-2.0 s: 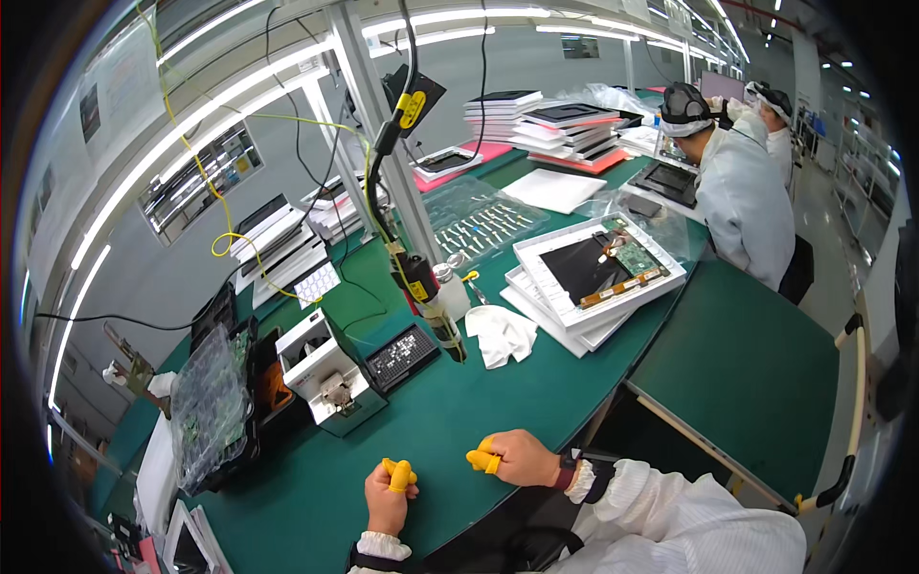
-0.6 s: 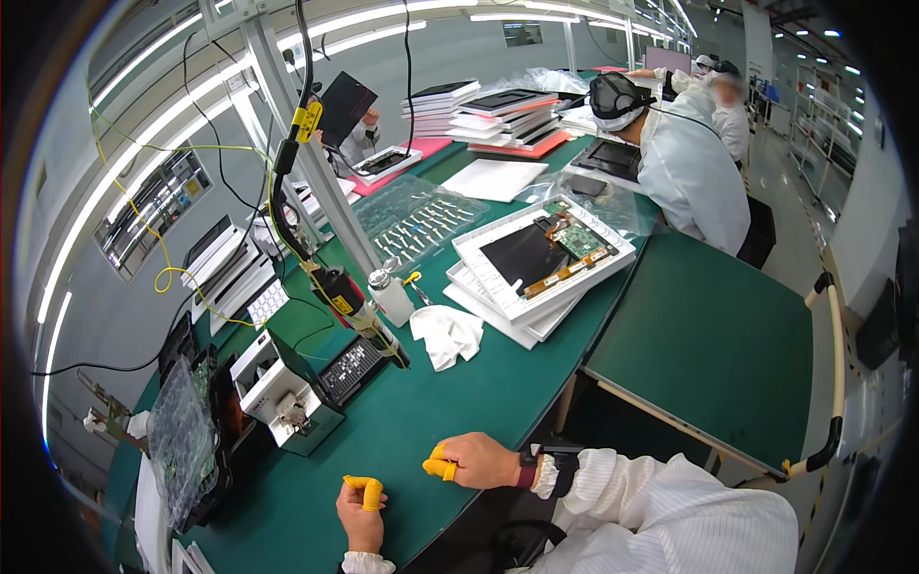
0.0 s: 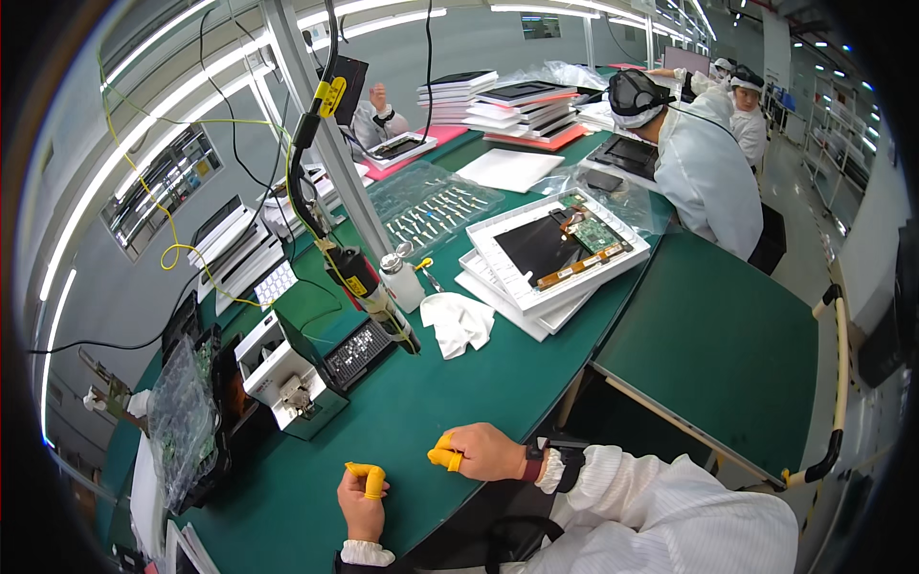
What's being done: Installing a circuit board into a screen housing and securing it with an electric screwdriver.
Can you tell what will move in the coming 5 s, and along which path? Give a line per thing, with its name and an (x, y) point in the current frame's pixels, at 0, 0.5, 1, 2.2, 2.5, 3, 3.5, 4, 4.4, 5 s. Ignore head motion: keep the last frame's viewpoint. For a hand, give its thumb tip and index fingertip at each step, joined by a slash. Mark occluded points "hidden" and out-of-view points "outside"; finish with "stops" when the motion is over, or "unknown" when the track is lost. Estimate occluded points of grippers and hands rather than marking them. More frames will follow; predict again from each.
white screen housing with black panel: (184, 557) (184, 557) (184, 557) outside outside (149, 571) outside outside (307, 567) (331, 502)
left hand: (378, 469)/(375, 472) (388, 468)/(385, 468) (393, 459)/(389, 459) outside outside outside outside outside outside (367, 571)/(350, 557)
right hand: (437, 458)/(442, 455) (446, 457)/(445, 452) (450, 435)/(462, 440) (453, 433)/(459, 436) (457, 429)/(472, 434) (447, 444)/(454, 447) (325, 556)/(302, 547) (424, 478)/(417, 488) (438, 428)/(426, 429) (452, 417)/(448, 400)

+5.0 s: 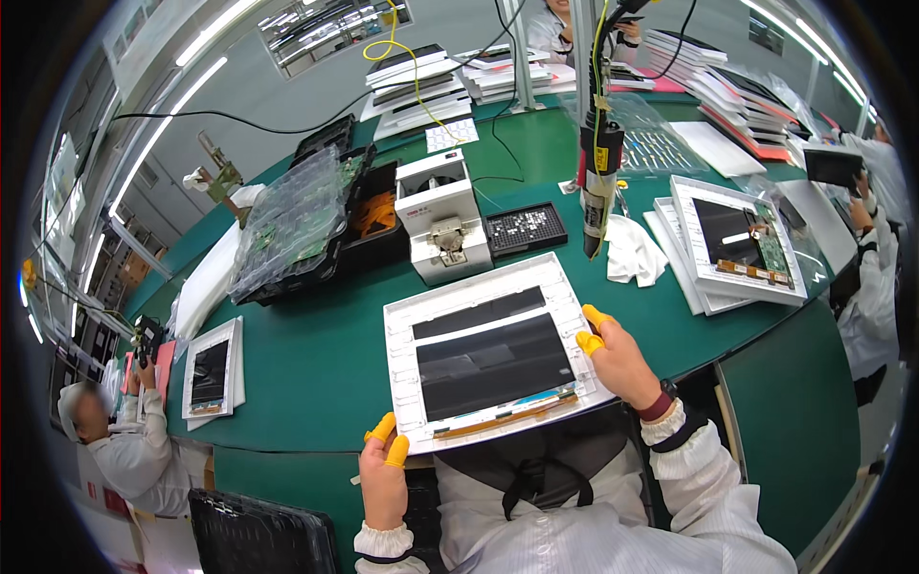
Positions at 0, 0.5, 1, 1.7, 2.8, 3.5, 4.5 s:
left hand: (405, 439)/(395, 417) (373, 389)/(366, 370) (366, 389)/(375, 370) (366, 391)/(374, 375) (360, 407)/(375, 387) (371, 405)/(373, 388) (373, 406)/(370, 388)
right hand: (585, 337)/(587, 318) (609, 358)/(610, 331) (611, 358)/(613, 330) (629, 347)/(623, 327) (621, 354)/(618, 339) (617, 354)/(613, 340) (612, 357)/(608, 342)

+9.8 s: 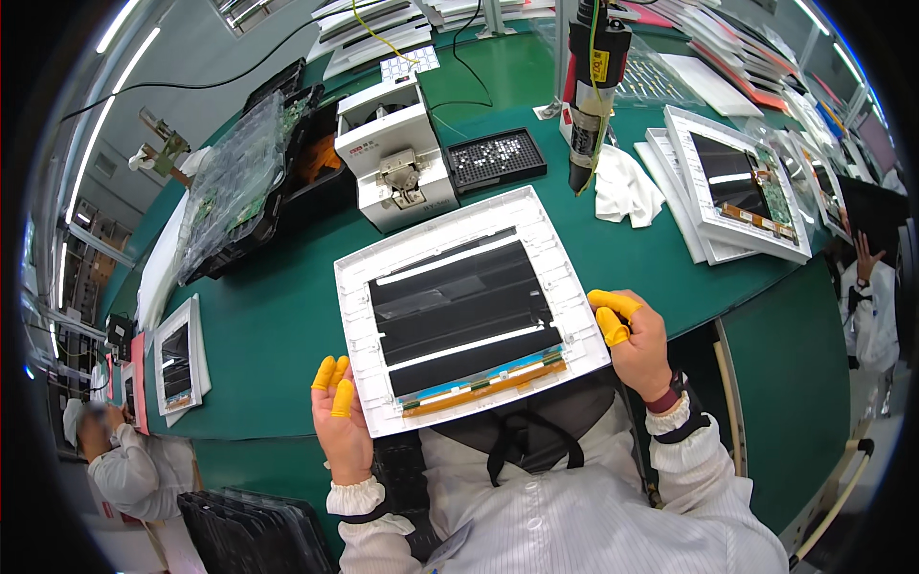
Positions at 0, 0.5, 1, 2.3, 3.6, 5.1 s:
left hand: (343, 383)/(333, 361) (341, 384)/(331, 362) (342, 383)/(333, 362) (343, 383)/(333, 362) (386, 433)/(351, 407) outside

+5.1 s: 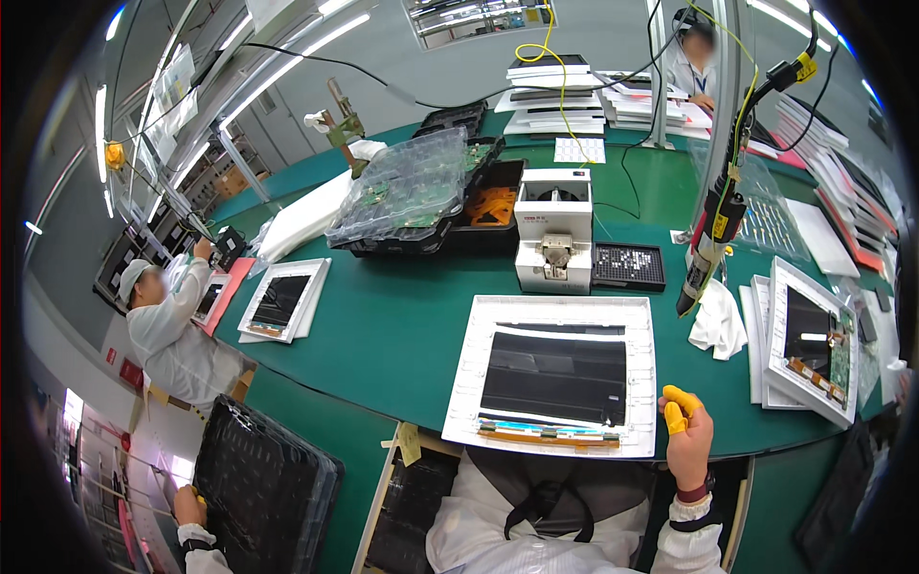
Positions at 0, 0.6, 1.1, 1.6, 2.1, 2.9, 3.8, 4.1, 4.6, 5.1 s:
green circuit board on black plate: hidden hidden (198, 515) (127, 381) (513, 408) (550, 427) (601, 370) (608, 370) (605, 376) (602, 375)
left hand: (202, 501)/(195, 490) (197, 495)/(194, 492) (188, 508)/(183, 496) (66, 364)/(64, 353) (475, 288)/(476, 291) (528, 326)/(529, 330) (538, 437)/(536, 416) (559, 448)/(560, 429) (562, 442)/(568, 429) (571, 434)/(573, 424)
right hand: (669, 407)/(668, 394) (675, 401)/(672, 388) (674, 403)/(673, 389) (668, 398)/(665, 385) (684, 384)/(679, 362) (579, 368)/(575, 358) (624, 307)/(620, 294) (631, 310)/(628, 296) (625, 317)/(622, 305) (618, 315)/(615, 306)

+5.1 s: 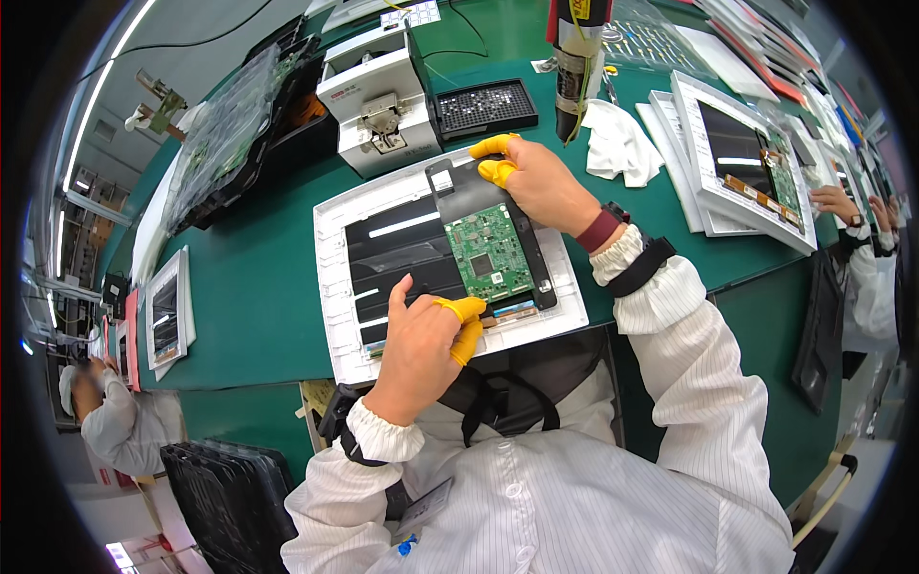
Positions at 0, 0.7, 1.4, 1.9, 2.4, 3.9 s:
right hand: (485, 167)/(479, 158) (488, 173)/(482, 164) (484, 182)/(480, 173) (490, 180)/(486, 168) (495, 189)/(494, 179) (524, 194)/(516, 178)

